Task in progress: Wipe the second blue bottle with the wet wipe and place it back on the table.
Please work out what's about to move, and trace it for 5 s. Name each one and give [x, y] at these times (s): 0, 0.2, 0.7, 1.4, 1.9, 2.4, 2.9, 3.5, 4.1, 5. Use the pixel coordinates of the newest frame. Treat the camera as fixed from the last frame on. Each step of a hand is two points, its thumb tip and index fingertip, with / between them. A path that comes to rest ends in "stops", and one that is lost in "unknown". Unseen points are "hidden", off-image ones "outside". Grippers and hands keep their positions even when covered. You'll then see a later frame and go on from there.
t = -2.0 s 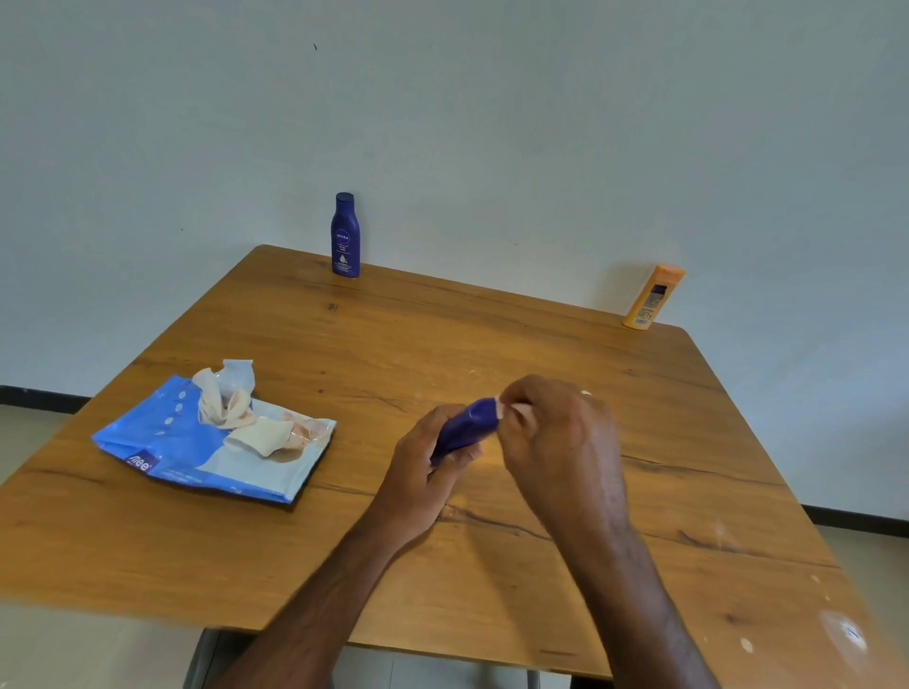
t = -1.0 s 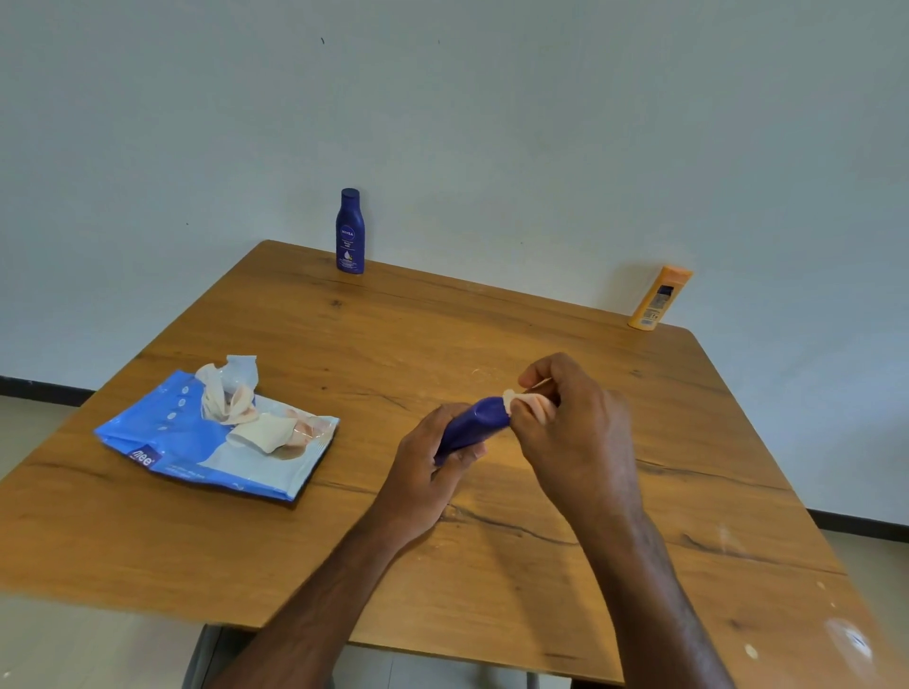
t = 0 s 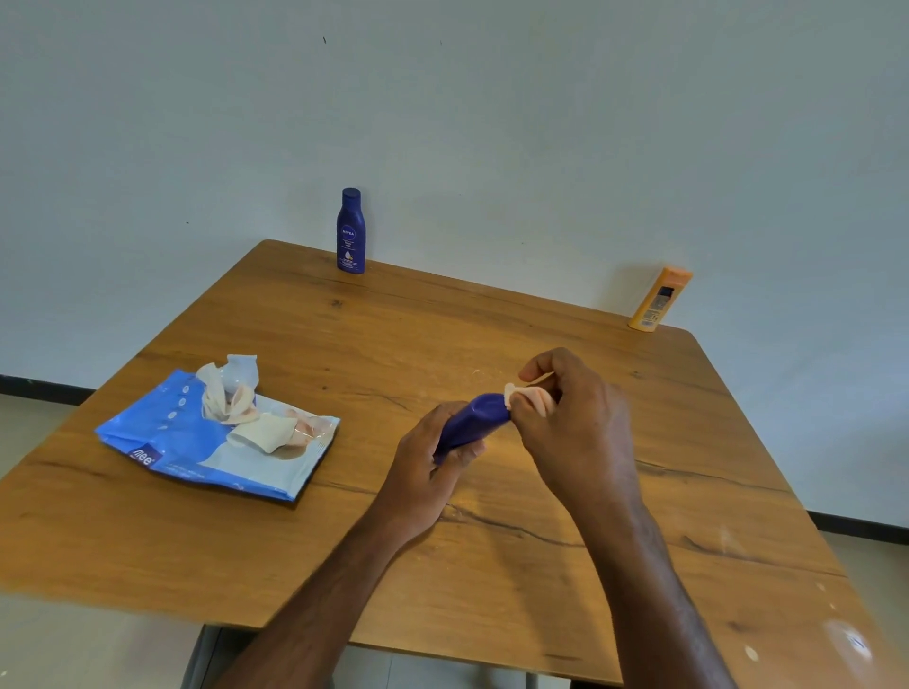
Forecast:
plain blue bottle: [472, 423] [455, 431] [465, 417] [465, 423] [455, 409] [455, 425] [457, 426] [466, 420] [463, 413] [428, 405]
crumpled wet wipe: [530, 398] [483, 402] [528, 405] [519, 401] [532, 408] [482, 401] [475, 399] [504, 392] [513, 404] [423, 424]
left hand: [484, 440]/[483, 412] [481, 440]/[481, 413] [478, 432]/[478, 404] [483, 439]/[482, 411] [470, 426]/[472, 400] [480, 430]/[478, 409] [477, 435]/[477, 413] [480, 435]/[481, 411] [472, 427]/[475, 405] [419, 406]/[444, 401]
right hand: [512, 393]/[522, 370] [477, 398]/[476, 378] [505, 398]/[519, 375] [501, 392]/[508, 373] [551, 403]/[546, 373] [515, 401]/[492, 386] [490, 401]/[478, 399] [507, 389]/[496, 388] [516, 389]/[509, 385] [430, 433]/[422, 442]

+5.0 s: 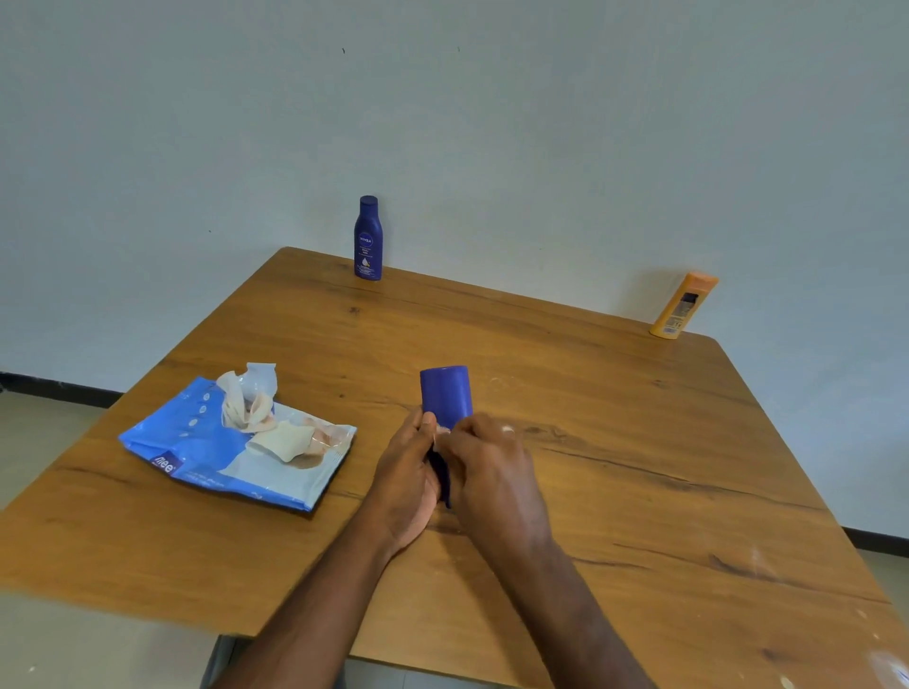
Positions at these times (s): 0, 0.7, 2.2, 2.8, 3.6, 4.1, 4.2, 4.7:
plain blue bottle: [446, 415] [449, 438] [438, 422] [511, 441] [496, 467] stops
crumpled wet wipe: [440, 435] [473, 418] [471, 497] [586, 433] [532, 413] [533, 413] [532, 413] [559, 439]
left hand: [436, 416]/[462, 412] [433, 418]/[459, 411] [428, 405]/[444, 402] [508, 470]/[498, 420] [514, 471]/[506, 429] [514, 472]/[513, 430] stops
right hand: [447, 444]/[440, 454] [478, 413]/[471, 401] [439, 486]/[455, 455] [562, 427]/[569, 413] [537, 423]/[533, 406] [540, 411]/[530, 398] [541, 404]/[532, 404] [554, 414]/[540, 410]

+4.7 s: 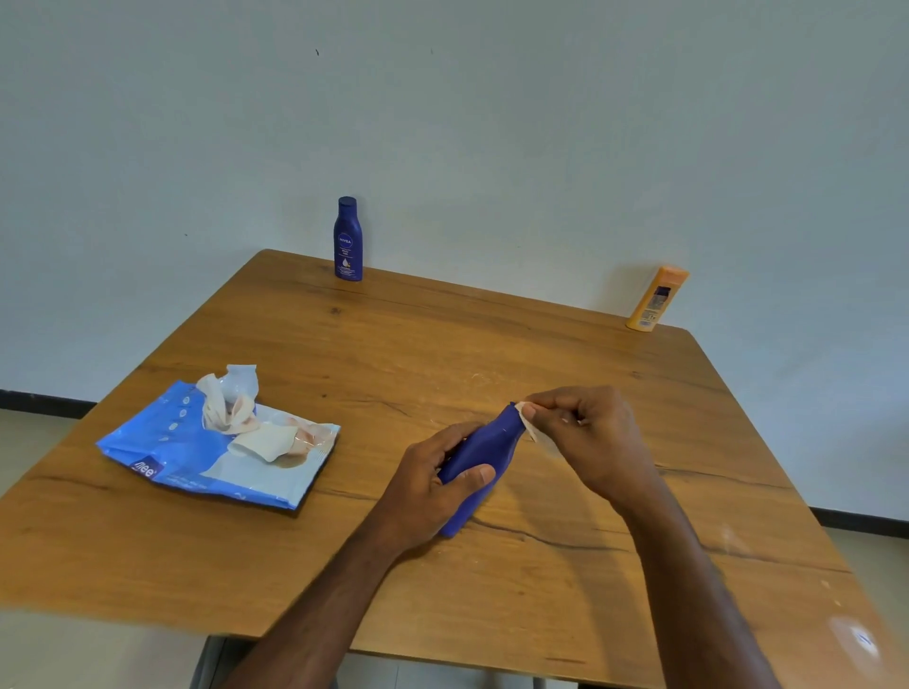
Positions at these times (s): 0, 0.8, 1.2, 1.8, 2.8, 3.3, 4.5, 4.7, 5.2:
plain blue bottle: [481, 460] [474, 440] [478, 443] [465, 436] [451, 375] [473, 269] [478, 262] stops
crumpled wet wipe: [537, 429] [561, 429] [520, 417] [524, 422] [518, 407] [522, 316] [522, 306] [549, 311] [671, 338]
left hand: [493, 461]/[495, 422] [484, 457]/[477, 415] [485, 461]/[486, 416] [479, 446]/[465, 408] [474, 374]/[450, 347] [491, 273]/[468, 247] [497, 277]/[463, 246] [541, 285]/[516, 263] [654, 315]/[636, 293]
right hand: [531, 404]/[518, 402] [553, 403]/[549, 395] [514, 401]/[511, 399] [514, 394]/[511, 394] [518, 377]/[518, 391] [523, 299]/[529, 300] [525, 291]/[531, 289] [556, 294]/[559, 295] [684, 322]/[687, 330]

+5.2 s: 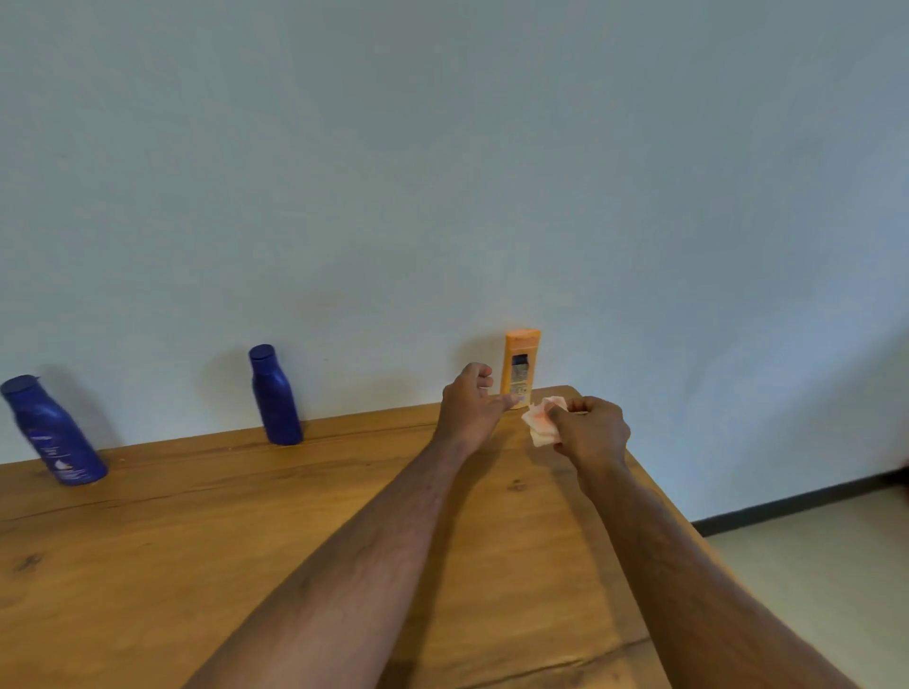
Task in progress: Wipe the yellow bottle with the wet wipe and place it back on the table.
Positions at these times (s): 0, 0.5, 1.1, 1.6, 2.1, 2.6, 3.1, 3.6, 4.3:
crumpled wet wipe: [544, 420] [549, 436] [430, 625] outside outside outside outside outside outside
yellow lotion bottle: [518, 368] [522, 372] outside outside outside outside outside outside outside
left hand: [517, 396]/[490, 372] [524, 369]/[514, 367] [302, 667]/[300, 646] outside outside outside outside outside outside
right hand: [550, 398]/[559, 404] [561, 418]/[567, 414] [428, 597]/[438, 586] outside outside outside outside outside outside

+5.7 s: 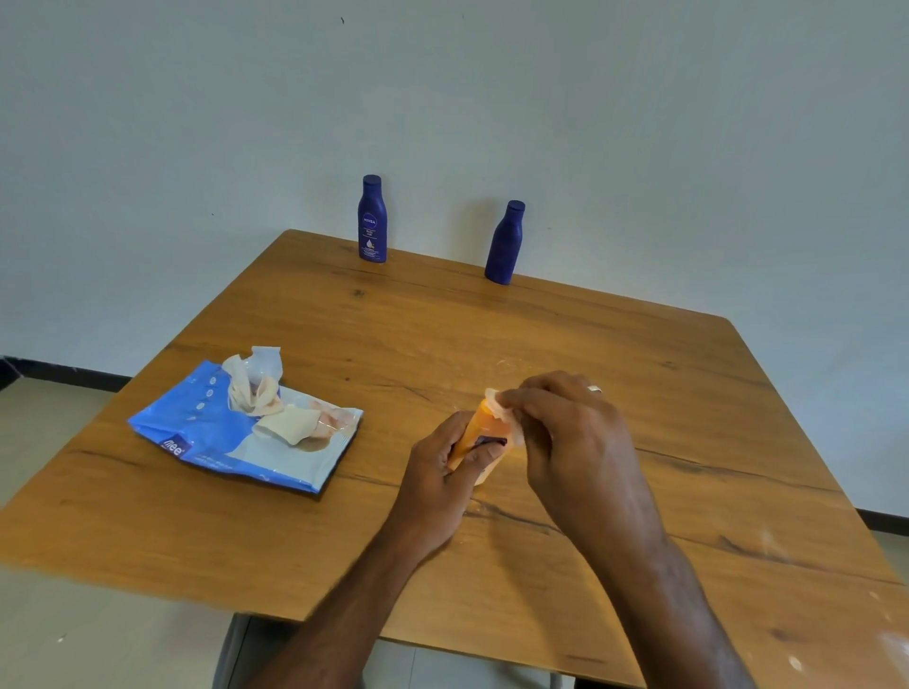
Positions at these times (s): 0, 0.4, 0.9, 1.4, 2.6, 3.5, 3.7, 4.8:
crumpled wet wipe: [501, 409] [518, 414] [468, 417] [520, 418] [538, 422] [456, 397] [488, 407] [508, 404]
yellow lotion bottle: [481, 438] [484, 438] [469, 448] [485, 439] [486, 434] [474, 477] [478, 463] [476, 459]
left hand: [502, 440]/[507, 428] [500, 439]/[505, 427] [493, 445]/[497, 440] [500, 441]/[506, 428] [491, 434]/[499, 422] [481, 463]/[491, 448] [490, 442]/[492, 438] [488, 437]/[490, 431]
right hand: [520, 413]/[503, 399] [537, 418]/[519, 404] [483, 409]/[466, 405] [538, 415]/[518, 407] [551, 413]/[534, 404] [468, 424]/[459, 421] [501, 422]/[498, 412] [515, 420]/[513, 405]

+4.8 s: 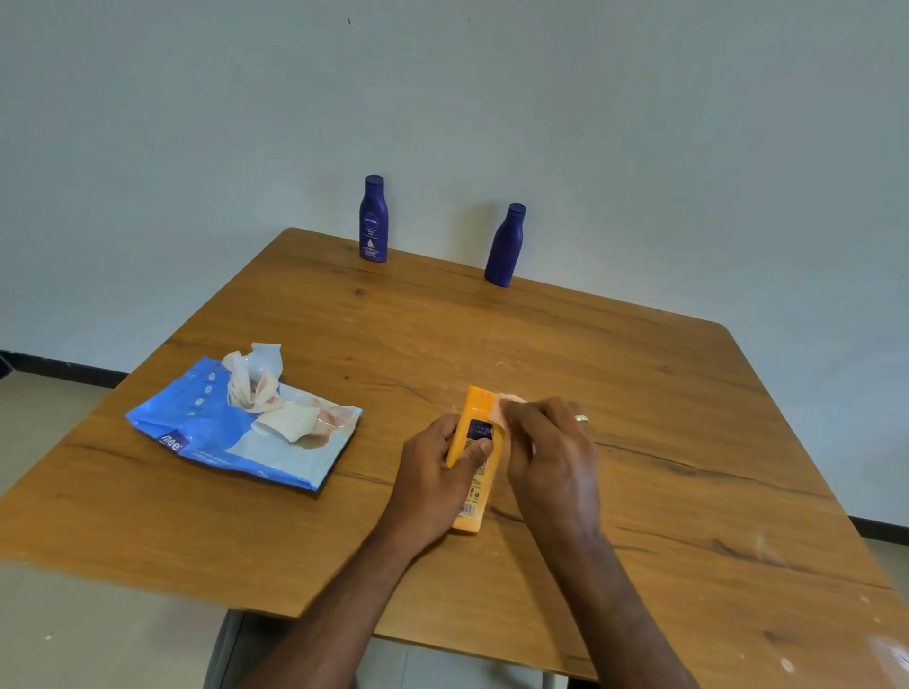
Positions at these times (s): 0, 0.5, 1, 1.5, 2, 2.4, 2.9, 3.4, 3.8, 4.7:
crumpled wet wipe: [507, 405] [515, 409] [500, 407] [443, 400] [498, 400] [486, 403] [440, 404] [501, 402] [481, 398] [510, 417]
yellow lotion bottle: [474, 459] [483, 454] [475, 442] [458, 472] [462, 460] [461, 462] [459, 480] [464, 463] stops
left hand: [487, 438]/[488, 431] [493, 433]/[489, 404] [505, 437]/[498, 397] [469, 430]/[481, 406] [471, 419]/[486, 412] [470, 419]/[484, 406] [474, 440]/[492, 420] [472, 422]/[489, 416] [476, 426]/[491, 424] [472, 425]/[495, 414]
right hand: [514, 420]/[512, 406] [525, 416]/[516, 400] [504, 416]/[507, 400] [466, 417]/[448, 397] [517, 414]/[510, 392] [495, 422]/[490, 404] [458, 420]/[438, 407] [513, 405]/[503, 390] [493, 402]/[486, 390] [520, 411]/[517, 394]

